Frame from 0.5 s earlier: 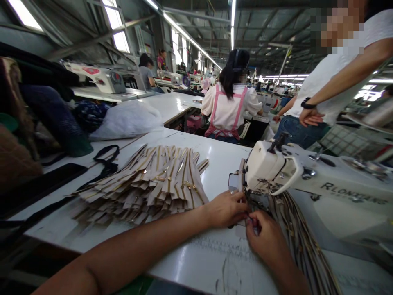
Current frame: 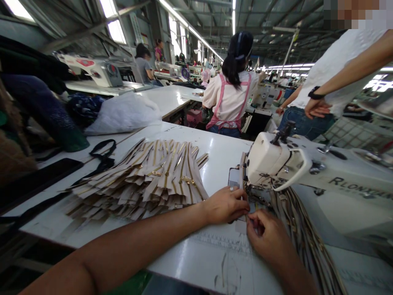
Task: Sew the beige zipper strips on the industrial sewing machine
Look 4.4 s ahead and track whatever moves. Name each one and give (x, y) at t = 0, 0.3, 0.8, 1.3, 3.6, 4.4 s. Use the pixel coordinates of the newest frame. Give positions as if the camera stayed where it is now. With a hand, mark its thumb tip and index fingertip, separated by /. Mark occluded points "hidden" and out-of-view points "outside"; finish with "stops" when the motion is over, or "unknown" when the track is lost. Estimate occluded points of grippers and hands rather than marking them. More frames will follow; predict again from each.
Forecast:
beige zipper strip with gold teeth: (244, 185) (245, 185) (243, 183) (244, 179) (266, 256) (252, 249)
left hand: (247, 213)/(249, 211) (247, 214)/(249, 212) (246, 213)/(248, 210) (245, 210)/(247, 200) (264, 221)/(262, 218) (244, 209)/(252, 204)
right hand: (251, 222)/(250, 225) (251, 223)/(249, 230) (251, 219)/(248, 222) (252, 211)/(246, 200) unknown

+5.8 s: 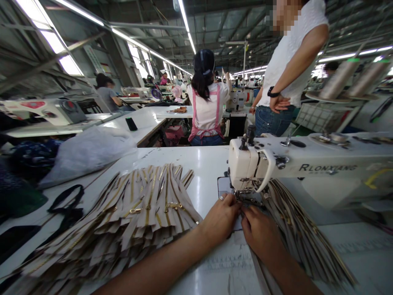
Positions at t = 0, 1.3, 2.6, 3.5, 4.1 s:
beige zipper strip with gold teeth: (255, 256) (255, 258) (253, 261) (245, 232) (245, 232)
right hand: (247, 215)/(241, 213) (246, 213)/(240, 211) (251, 230)/(243, 226) (244, 210)/(238, 205) (244, 211)/(238, 205)

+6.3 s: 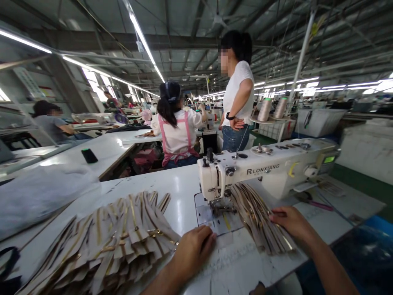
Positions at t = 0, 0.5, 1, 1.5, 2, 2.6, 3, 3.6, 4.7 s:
beige zipper strip with gold teeth: (270, 218) (292, 216) (195, 226) (202, 222) (195, 224) (204, 222) stops
left hand: (213, 236)/(211, 245) (229, 271)/(237, 262) (202, 221)/(210, 234) (206, 220)/(210, 227) (192, 208)/(196, 214) (193, 218)/(190, 204) (207, 228)/(212, 229) (207, 229)/(209, 230) (209, 230)/(214, 226)
right hand: (272, 215)/(272, 213) (312, 229)/(314, 226) (218, 241)/(217, 247) (209, 226)/(210, 240) (203, 246)/(211, 265) (213, 227)/(215, 236) (219, 235)/(216, 233) (220, 238)/(217, 236) (223, 239)/(216, 236)

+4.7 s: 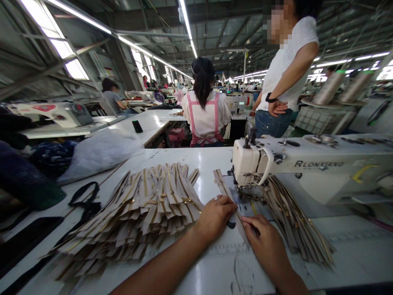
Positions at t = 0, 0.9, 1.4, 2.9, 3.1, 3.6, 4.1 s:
beige zipper strip with gold teeth: (232, 205) (237, 196) (239, 194) (238, 194) (238, 192) stops
left hand: (235, 211)/(240, 209) (236, 194)/(239, 197) (237, 193)/(238, 198) (239, 197)/(239, 190) (239, 202)/(236, 198) (245, 212)/(248, 211) (246, 216)/(248, 215)
right hand: (249, 224)/(241, 219) (248, 213)/(240, 210) (249, 211)/(241, 205) (249, 211)/(242, 210) (250, 212)/(242, 209) (251, 218)/(251, 220) (251, 218)/(254, 225)

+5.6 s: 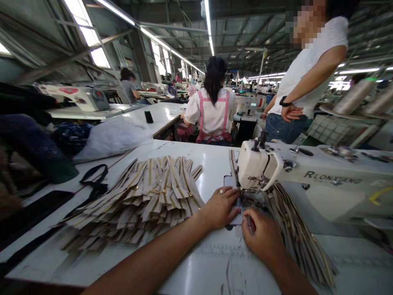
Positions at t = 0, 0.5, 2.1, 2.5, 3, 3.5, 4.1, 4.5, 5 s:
beige zipper strip with gold teeth: (237, 180) (234, 179) (255, 249) (255, 250) (254, 250) (255, 253) (255, 252) (254, 250) (255, 255)
right hand: (246, 218)/(244, 219) (245, 217)/(245, 224) (248, 211)/(244, 211) (249, 212)/(244, 207) (249, 211)/(244, 209) (250, 212)/(245, 213) (249, 212)/(244, 210) (248, 210)/(243, 208) (248, 209)/(243, 206)

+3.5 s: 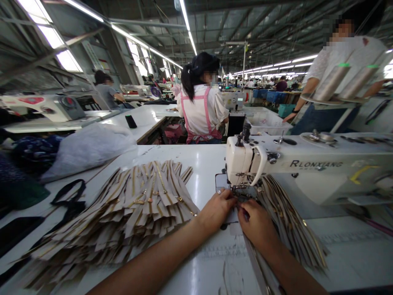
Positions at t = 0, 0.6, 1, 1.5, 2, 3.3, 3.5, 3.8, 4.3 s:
beige zipper strip with gold teeth: (251, 249) (251, 248) (250, 247) (251, 252) (250, 255) (248, 255) (245, 246) (241, 227) (238, 230)
right hand: (243, 208)/(238, 210) (243, 208)/(237, 207) (241, 207)/(236, 205) (241, 205)/(236, 203) (241, 206)/(237, 204) (243, 214)/(236, 211) (240, 208)/(235, 206) (239, 206)/(234, 201) (239, 207)/(234, 200)

